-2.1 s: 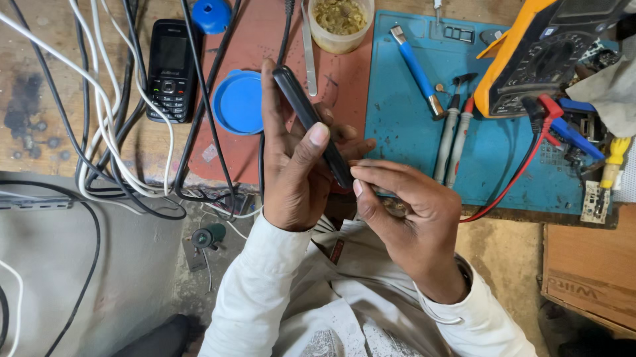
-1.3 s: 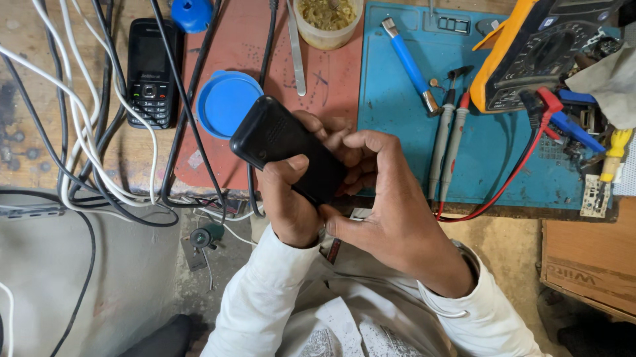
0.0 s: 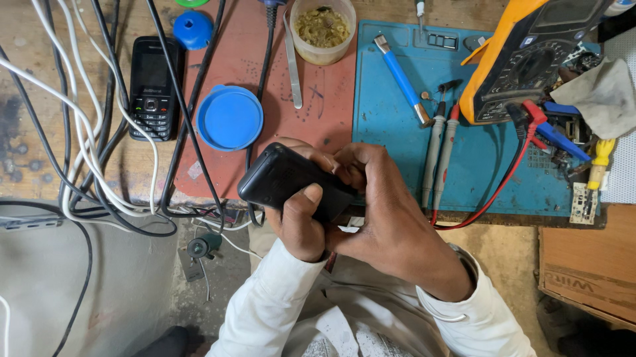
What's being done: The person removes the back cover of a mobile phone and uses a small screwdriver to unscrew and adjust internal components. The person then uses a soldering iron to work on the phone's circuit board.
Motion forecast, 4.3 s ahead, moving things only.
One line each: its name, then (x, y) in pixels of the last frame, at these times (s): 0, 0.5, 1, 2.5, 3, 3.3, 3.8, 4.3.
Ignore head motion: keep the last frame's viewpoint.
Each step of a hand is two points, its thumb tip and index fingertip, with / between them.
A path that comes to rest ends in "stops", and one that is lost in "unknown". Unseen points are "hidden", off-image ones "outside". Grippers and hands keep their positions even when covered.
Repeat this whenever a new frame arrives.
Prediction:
black mobile phone body with white inner label: (296, 184) (297, 185) (299, 192) (309, 159) (320, 167) (305, 157) (303, 157) (309, 149)
black phone back cover: (296, 185) (297, 186) (299, 194) (391, 119) stops
black U&i phone battery: hidden hidden hidden (317, 171) (326, 169) (399, 176) (397, 137) (395, 135)
left hand: (314, 195)/(317, 163) (320, 193)/(324, 165) (321, 203)/(325, 173) (267, 134)/(314, 107) (277, 144)/(324, 123) (253, 129)/(330, 108) (250, 127)/(328, 109) (259, 138)/(321, 121)
right hand: (314, 237)/(346, 158) (318, 234)/(350, 148) (325, 236)/(356, 156) (343, 164)/(328, 129) (334, 177)/(346, 147) (397, 189)/(405, 157) (414, 168)/(401, 140) (317, 226)/(351, 165)

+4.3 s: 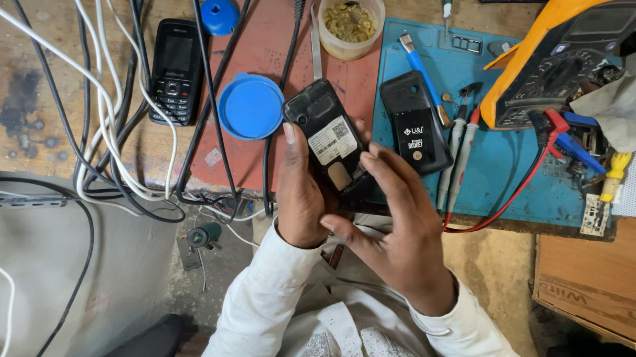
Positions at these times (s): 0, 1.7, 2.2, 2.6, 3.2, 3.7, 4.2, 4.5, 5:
black mobile phone body with white inner label: (331, 143) (342, 157) (330, 147) (332, 144) (333, 145) (334, 146) (337, 138) (343, 132) (341, 133)
small green screwdriver: (447, 7) hidden (454, 150) (429, 153) (412, 165) (410, 160) (408, 160) stops
left hand: (282, 128)/(343, 116) (370, 210)/(325, 124) (355, 195)/(330, 105) (354, 196)/(321, 106) (355, 195)/(322, 104) (353, 195)/(329, 104) (349, 191)/(336, 112) (339, 195)/(348, 150) (351, 187)/(339, 165)
right hand: (334, 221)/(375, 161) outside (422, 167)/(513, 132) (400, 170)/(476, 130) (382, 179)/(443, 139) (394, 174)/(449, 139) (396, 170)/(447, 133) (388, 175)/(438, 142) (389, 175)/(440, 135)

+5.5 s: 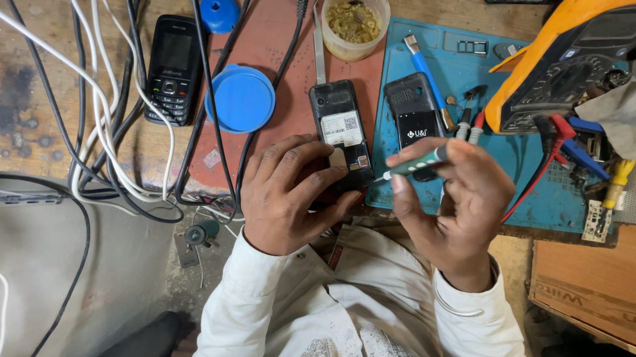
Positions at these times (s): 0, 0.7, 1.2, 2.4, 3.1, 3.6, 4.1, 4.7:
small green screwdriver: (415, 165) (439, 165) (461, 183) (462, 182) (379, 176) (351, 189) (357, 183) (352, 183)
left hand: (353, 193)/(339, 169) (353, 193)/(339, 169) (373, 182)/(367, 162) (369, 170)/(366, 162) (357, 191)/(330, 157) (349, 192)/(328, 156) (353, 191)/(328, 155) (343, 192)/(329, 156)
right hand: (399, 183)/(455, 146) (416, 182)/(499, 139) (437, 186)/(534, 185) (432, 189)/(533, 184) (364, 194)/(413, 154) (344, 210)/(353, 180) (353, 196)/(371, 170) (345, 197)/(373, 166)

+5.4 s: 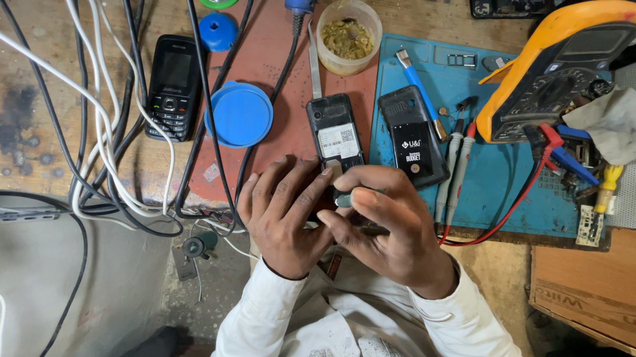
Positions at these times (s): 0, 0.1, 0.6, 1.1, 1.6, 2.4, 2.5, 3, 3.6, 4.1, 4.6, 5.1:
small green screwdriver: (345, 200) (350, 200) (350, 202) (360, 192) (402, 163) (403, 129) (402, 129) (395, 136) (389, 142) (391, 138) (396, 137) (400, 136)
left hand: (342, 204)/(328, 169) (345, 204)/(327, 169) (345, 204)/(328, 169) (352, 202)/(328, 168) (355, 202)/(326, 170) (356, 202)/(326, 170) (356, 202)/(327, 170) (331, 238)/(318, 231) (304, 206)/(296, 187) (256, 183)/(255, 175) (284, 218)/(265, 205) (355, 237)/(342, 221)
right hand: (332, 213)/(360, 183) (336, 217)/(358, 184) (334, 217)/(360, 188) (353, 208)/(375, 170) (387, 177)/(454, 124) (385, 146)/(442, 110) (385, 146)/(441, 109) (373, 155)/(428, 120) (349, 168)/(418, 127) (353, 167)/(428, 122) (374, 149)/(431, 124) (384, 147)/(434, 120)

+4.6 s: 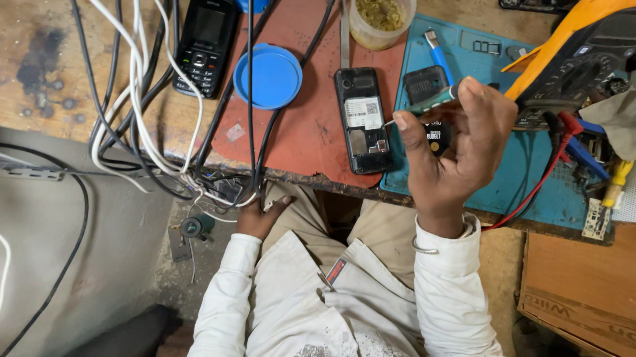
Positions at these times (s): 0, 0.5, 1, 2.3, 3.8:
black mobile phone body with white inner label: (363, 121) (363, 121) (364, 118) (355, 133) (361, 134)
small green screwdriver: (427, 104) (429, 106) (428, 106) (421, 106) (410, 80)
left hand: (292, 198)/(273, 184) (372, 208)/(363, 189) (400, 171)/(345, 109) (355, 162)/(374, 98) (358, 167)/(308, 95)
right hand: (401, 118)/(466, 90) (410, 119)/(466, 90) (414, 120)/(478, 84) (398, 136)/(468, 82) (405, 109)/(458, 51)

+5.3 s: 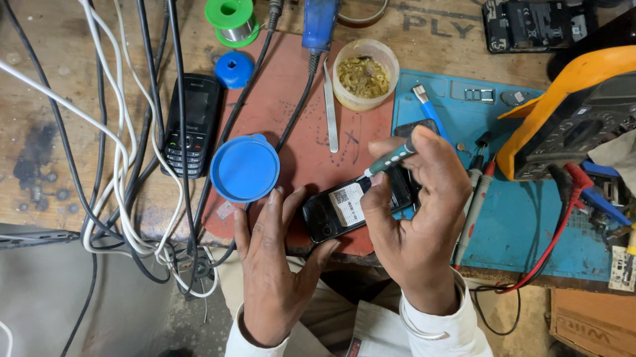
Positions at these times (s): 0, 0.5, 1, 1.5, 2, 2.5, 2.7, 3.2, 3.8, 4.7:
black mobile phone body with white inner label: (356, 203) (352, 205) (342, 208) (350, 204) (355, 200) stops
small green screwdriver: (391, 160) (407, 159) (334, 182) (295, 202) (300, 199) (305, 197) (307, 196) (308, 192) (305, 196) hidden
left hand: (336, 243)/(271, 190) (335, 243)/(251, 195) (334, 241)/(233, 207) (324, 240)/(242, 205) (318, 246)/(241, 200) (319, 245)/(251, 203) (317, 244)/(257, 201) (315, 250)/(263, 198) (312, 252)/(267, 198) (312, 254)/(264, 199)
right hand: (365, 175)/(417, 133) (381, 175)/(459, 150) (323, 202)/(361, 160) (295, 210)/(308, 182) (281, 222)/(304, 188) (282, 228)/(306, 186) (286, 214)/(310, 175) (292, 203)/(317, 163) (296, 209)/(318, 172) (288, 218)/(303, 181)

